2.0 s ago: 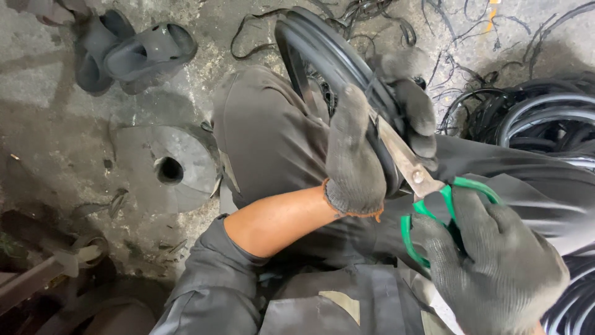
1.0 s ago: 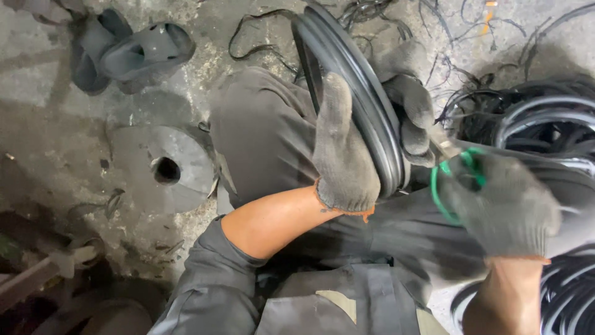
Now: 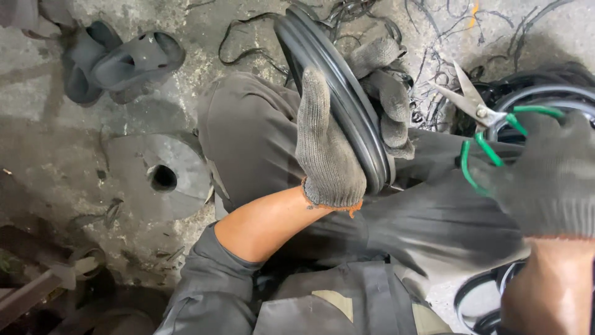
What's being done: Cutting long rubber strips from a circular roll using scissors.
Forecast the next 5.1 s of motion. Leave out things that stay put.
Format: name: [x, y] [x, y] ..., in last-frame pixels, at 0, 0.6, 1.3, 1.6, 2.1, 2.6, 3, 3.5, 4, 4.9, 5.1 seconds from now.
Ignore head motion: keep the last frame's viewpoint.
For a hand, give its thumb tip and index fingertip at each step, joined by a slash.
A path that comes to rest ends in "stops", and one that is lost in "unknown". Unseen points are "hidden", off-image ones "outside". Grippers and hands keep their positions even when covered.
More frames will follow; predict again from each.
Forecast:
black rubber ring: [338, 95] [343, 93] [302, 88] [305, 92] [302, 92] [301, 90] [302, 90] [308, 90] stops
green-handled scissors: [489, 119] [427, 171] [412, 203] [406, 199] [423, 197] [411, 197] [407, 196] [410, 193] [412, 193] stops
left hand: [302, 79]/[379, 64] [262, 98]/[376, 40] [231, 86]/[338, 40] [220, 85]/[324, 36] [220, 74]/[321, 33] [224, 81]/[324, 40] [233, 79]/[330, 43] [269, 131]/[310, 116] [257, 133]/[298, 119] [268, 82]/[356, 54] [274, 84]/[362, 55]
right hand: [471, 157]/[520, 120] [381, 198]/[421, 166] [408, 223]/[431, 197] [401, 220]/[426, 196] [414, 214]/[435, 196] [409, 216]/[433, 194] [399, 215]/[429, 191] [403, 215]/[433, 194] [408, 218]/[437, 199] [407, 216]/[448, 194] [406, 215]/[448, 192]

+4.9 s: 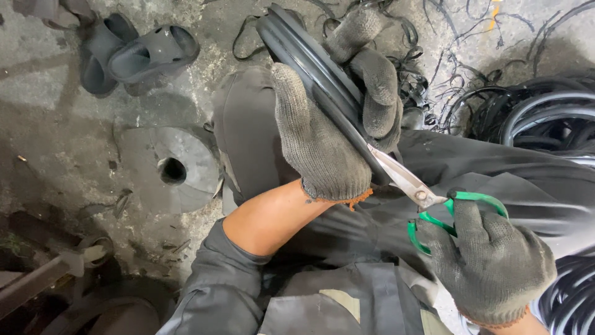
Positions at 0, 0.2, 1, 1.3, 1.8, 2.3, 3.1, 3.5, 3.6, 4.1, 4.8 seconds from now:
black rubber ring: [325, 89] [327, 89] [337, 92] [339, 93] [339, 90] [341, 91] [346, 93] [351, 92] [352, 92] [375, 96] [365, 116]
green-handled scissors: [427, 199] [427, 198] [432, 206] [429, 198] [436, 195] [440, 200] [435, 194] [436, 194] [437, 191] [460, 159] [432, 196]
left hand: [288, 83]/[378, 58] [294, 85]/[384, 60] [288, 99]/[392, 66] [289, 96]/[392, 59] [293, 94]/[389, 62] [310, 95]/[407, 83] [327, 116]/[422, 137] [347, 112]/[435, 126] [351, 112]/[439, 124] [389, 131]/[436, 122] [302, 66]/[407, 52]
right hand: [418, 223]/[461, 203] [416, 222]/[462, 201] [423, 229]/[455, 208] [419, 225]/[455, 199] [428, 222]/[465, 201] [432, 222]/[464, 197] [426, 222]/[461, 195] [423, 222]/[460, 195] [425, 221]/[463, 196] [430, 191]/[462, 168] [391, 221]/[423, 191]

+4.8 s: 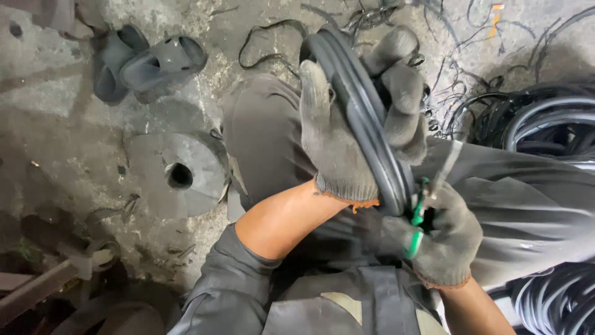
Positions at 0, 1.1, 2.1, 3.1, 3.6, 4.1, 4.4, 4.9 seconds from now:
black rubber ring: [363, 116] [324, 100] [324, 96] [331, 95] [345, 102] [360, 99] [340, 127] [319, 105]
green-handled scissors: [430, 195] [417, 213] [420, 211] [420, 207] [533, 190] [449, 170] [412, 183] [420, 188]
left hand: [299, 68]/[402, 53] [250, 82]/[345, 51] [271, 82]/[358, 55] [312, 94]/[397, 73] [320, 100]/[408, 86] [325, 111]/[408, 61] [260, 52]/[371, 28] [240, 51]/[333, 30]
right hand: [390, 220]/[421, 190] [412, 234]/[440, 209] [412, 229]/[448, 217] [408, 235]/[452, 218] [516, 214]/[498, 195] [398, 200]/[439, 170] [391, 213]/[417, 180] [411, 222]/[420, 200]

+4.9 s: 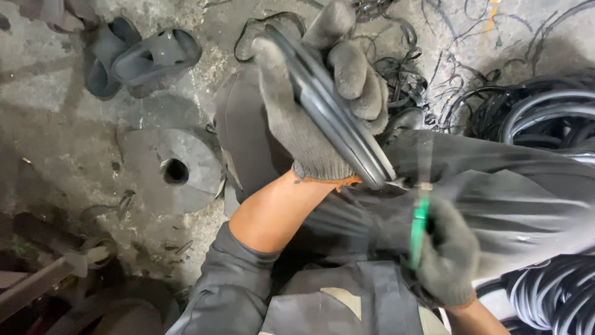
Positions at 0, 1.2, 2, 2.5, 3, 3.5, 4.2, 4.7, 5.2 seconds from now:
black rubber ring: [327, 107] [328, 102] [327, 103] [328, 102] [329, 100] [331, 98] [334, 97] [338, 94] [342, 96]
green-handled scissors: [424, 192] [419, 207] [422, 202] [424, 202] [424, 201] [424, 202] [423, 203] [424, 199] [428, 199]
left hand: [250, 52]/[344, 32] [255, 49]/[339, 14] [289, 115]/[324, 104] [289, 122]/[322, 112] [269, 58]/[346, 26] [274, 58]/[354, 24] [283, 62]/[363, 30] [305, 68]/[383, 49] [330, 73]/[404, 69]
right hand: [415, 226]/[425, 204] [406, 228]/[439, 205] [409, 218]/[451, 196] [411, 219]/[451, 198] [411, 221]/[453, 200] [412, 223]/[453, 204] [411, 227]/[453, 213] [415, 231]/[461, 213] [419, 229]/[464, 206]

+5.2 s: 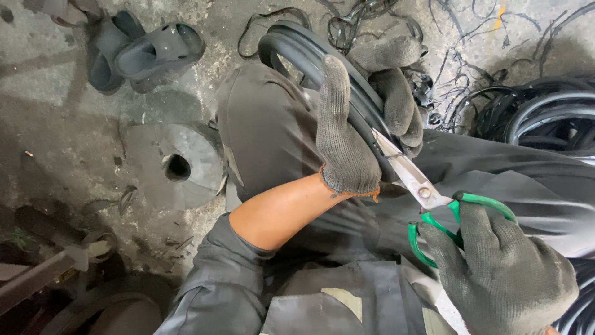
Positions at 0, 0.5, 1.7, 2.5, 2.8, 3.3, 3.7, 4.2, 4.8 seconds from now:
black rubber ring: [342, 91] [355, 89] [357, 106] [327, 95] [328, 96] [328, 95] [329, 94] [328, 93] [379, 86]
green-handled scissors: [430, 197] [522, 172] [423, 180] [425, 207] [424, 206] [425, 204] [426, 205] [426, 206] [457, 184]
left hand: [330, 67]/[408, 63] [348, 80]/[411, 84] [282, 59]/[376, 27] [239, 59]/[338, 11] [241, 64]/[340, 15] [246, 64]/[345, 16] [255, 66]/[350, 25] [261, 70]/[356, 21] [344, 41]/[411, 44]
right hand: [421, 228]/[467, 205] [469, 212]/[486, 180] [412, 207]/[431, 181] [412, 226]/[448, 204] [410, 223]/[451, 202] [413, 224]/[453, 205] [414, 225]/[457, 212] [414, 227]/[456, 212] [444, 208]/[460, 189]

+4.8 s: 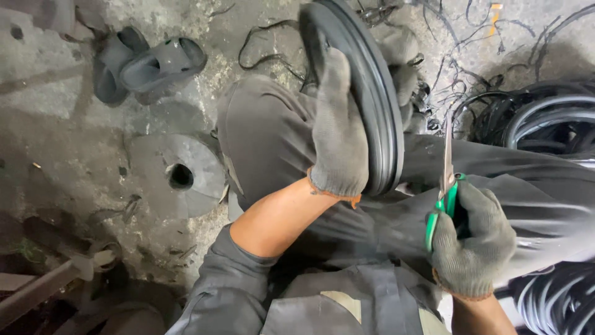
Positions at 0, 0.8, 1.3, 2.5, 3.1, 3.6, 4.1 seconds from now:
black rubber ring: [364, 93] [380, 82] [383, 85] [398, 88] [411, 89] [390, 87] [388, 88]
green-handled scissors: [447, 186] [409, 210] [411, 209] [424, 200] [449, 174] [413, 206] [411, 205]
left hand: [329, 53]/[393, 53] [357, 48]/[382, 40] [362, 48]/[386, 43] [395, 86]/[393, 58] [397, 67]/[412, 59] [367, 54]/[383, 48] [365, 56]/[373, 41]
right hand: [436, 210]/[450, 192] [404, 234]/[424, 210] [404, 230]/[426, 210] [418, 228]/[436, 205] [451, 202]/[445, 187] [408, 229]/[422, 207] [404, 229]/[421, 211]

